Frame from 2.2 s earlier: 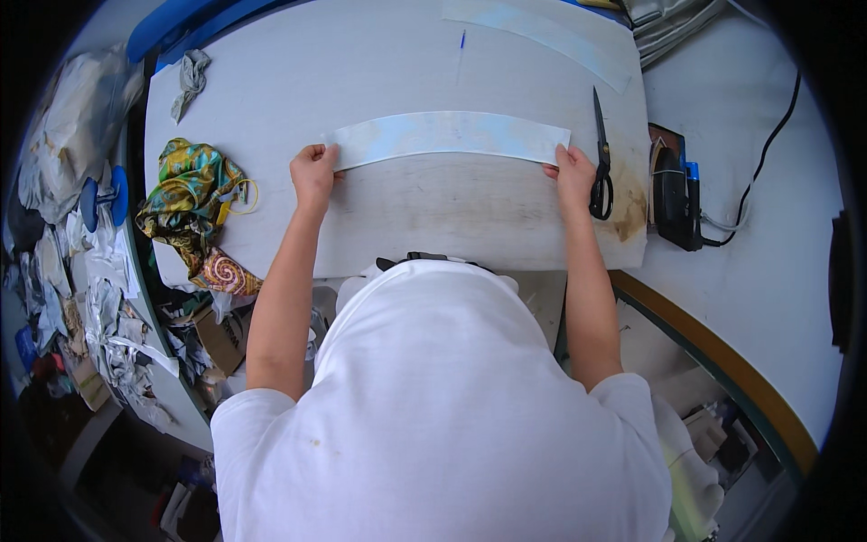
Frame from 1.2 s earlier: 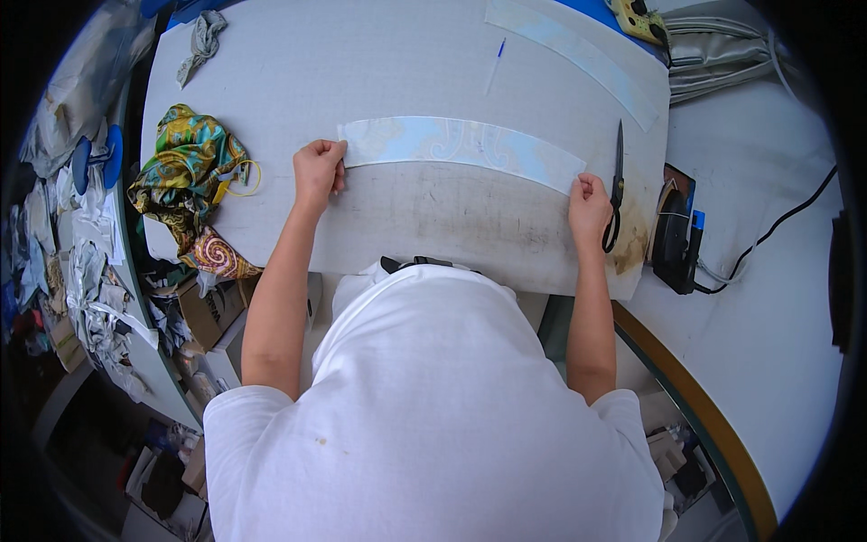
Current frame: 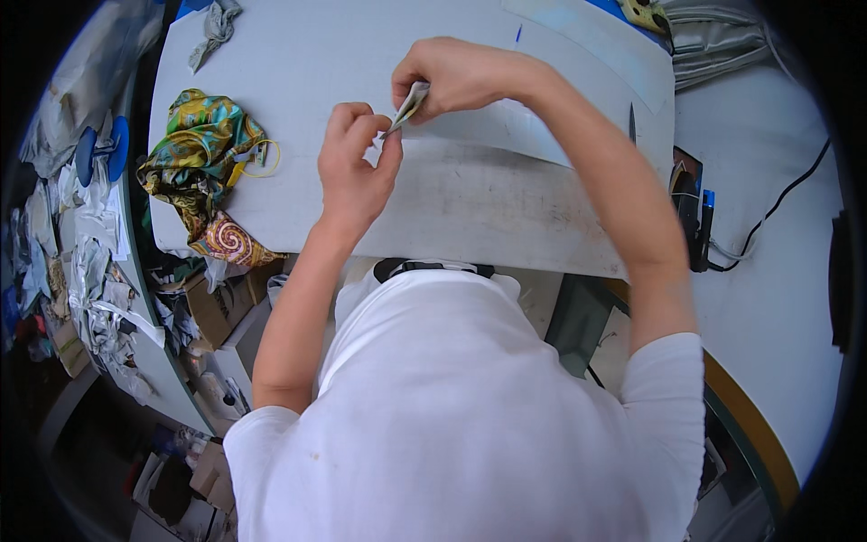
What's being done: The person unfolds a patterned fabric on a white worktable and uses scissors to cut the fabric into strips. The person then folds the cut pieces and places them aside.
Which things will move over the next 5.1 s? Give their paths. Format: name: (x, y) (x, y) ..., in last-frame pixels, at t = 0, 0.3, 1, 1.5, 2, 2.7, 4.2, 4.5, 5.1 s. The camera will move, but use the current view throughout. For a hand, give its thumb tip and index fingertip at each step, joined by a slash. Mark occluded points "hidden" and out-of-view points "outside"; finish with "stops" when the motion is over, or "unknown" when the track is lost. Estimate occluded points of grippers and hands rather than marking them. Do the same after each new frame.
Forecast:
pale blue curved fabric strip: (467, 122) (470, 53) (407, 143) stops
black tailor's scissors: (633, 125) (633, 125) (633, 125) (635, 173) (576, 240) (553, 225) (548, 219) (549, 218) (548, 211)
left hand: (396, 132)/(384, 126) (424, 146)/(414, 128) (376, 126)/(381, 114) (486, 172)/(499, 153) (489, 163)/(501, 146) (490, 147)/(504, 119) stops
right hand: (431, 123)/(406, 102) outside (611, 184)/(616, 182) (618, 199)/(625, 198) (544, 281)/(542, 298) (517, 265)/(524, 289) (514, 261)/(524, 286) (515, 261)/(524, 283) (512, 253)/(525, 280)

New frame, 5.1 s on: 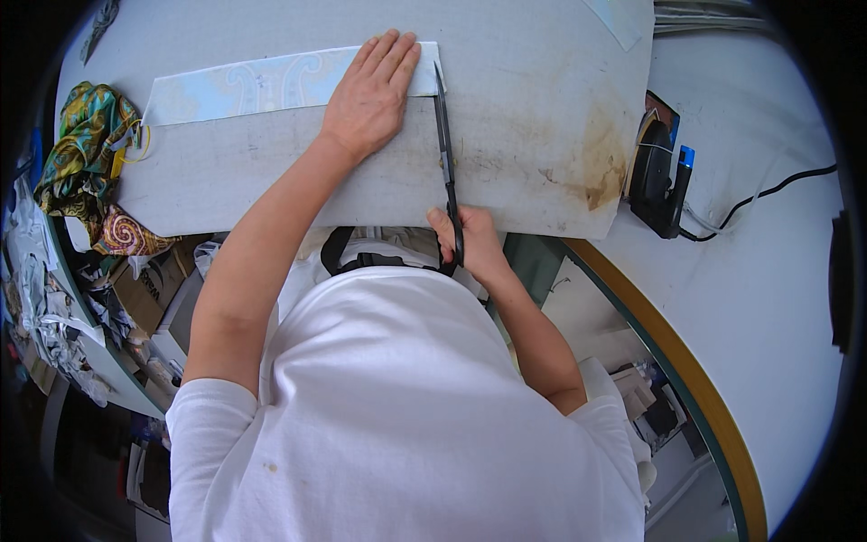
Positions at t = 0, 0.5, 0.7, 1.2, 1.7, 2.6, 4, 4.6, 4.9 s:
pale blue curved fabric strip: (293, 81) (293, 81) (293, 81) (293, 81) (293, 81) (293, 81) (293, 81) (304, 78) (267, 63)
black tailor's scissors: (447, 168) (447, 155) (447, 157) (445, 148) (446, 146) (482, 156) (583, 119) stops
small yellow fabric scrap: hidden hidden hidden hidden (447, 72) (473, 78) hidden hidden hidden
right hand: (427, 211)/(445, 243) (425, 198)/(443, 229) (425, 199)/(444, 230) (424, 191)/(441, 222) (423, 190)/(444, 222) (447, 205)/(461, 232) (449, 75)/(476, 56) (447, 98)/(452, 98) (328, 172)/(333, 166)

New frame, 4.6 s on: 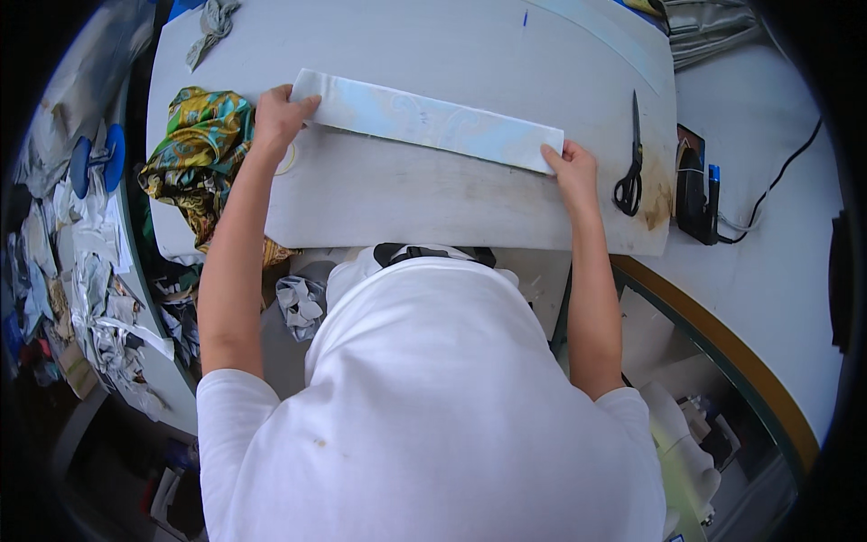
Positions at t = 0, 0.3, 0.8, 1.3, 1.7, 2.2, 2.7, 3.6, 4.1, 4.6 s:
pale blue curved fabric strip: (433, 123) (418, 105) (462, 98) (456, 95) (435, 62) stops
left hand: (316, 96)/(306, 101) outside (408, 60)/(400, 42) (336, 88)/(320, 97) (306, 70)/(288, 71) (526, 95)/(522, 92) (519, 91)/(517, 89) (515, 84)/(511, 85) (512, 78)/(509, 84) (503, 57)/(500, 73)
right hand: (543, 146)/(544, 146) (462, 200)/(460, 197) (495, 211)/(491, 211) (559, 136)/(577, 136) (531, 91)/(539, 94) (549, 107)/(540, 103) (545, 104)/(542, 105) (525, 98)/(525, 97) (528, 102)/(528, 107) (527, 105)/(528, 109)

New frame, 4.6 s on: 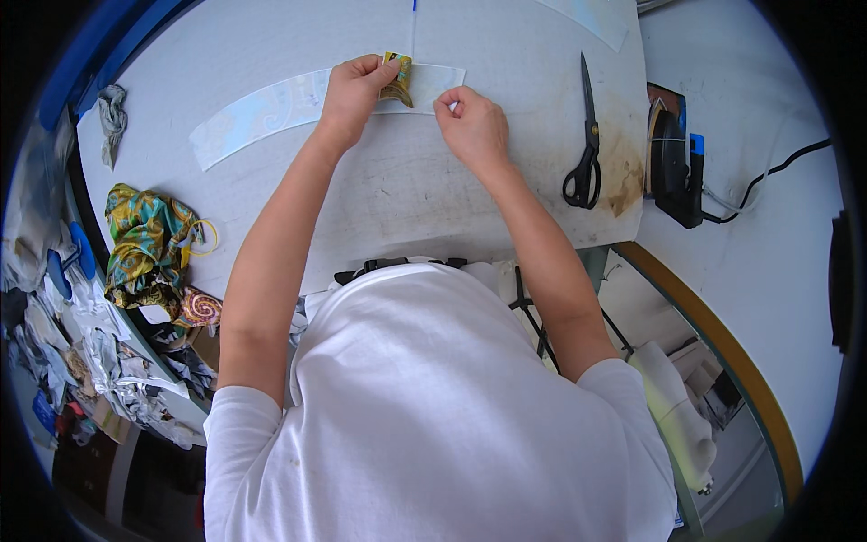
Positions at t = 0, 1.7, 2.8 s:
left hand: (394, 60)/(397, 79) (270, 112)/(275, 114) (397, 146)/(395, 137)
right hand: (442, 105)/(445, 108) (556, 180)/(572, 163) (396, 71)/(397, 69)

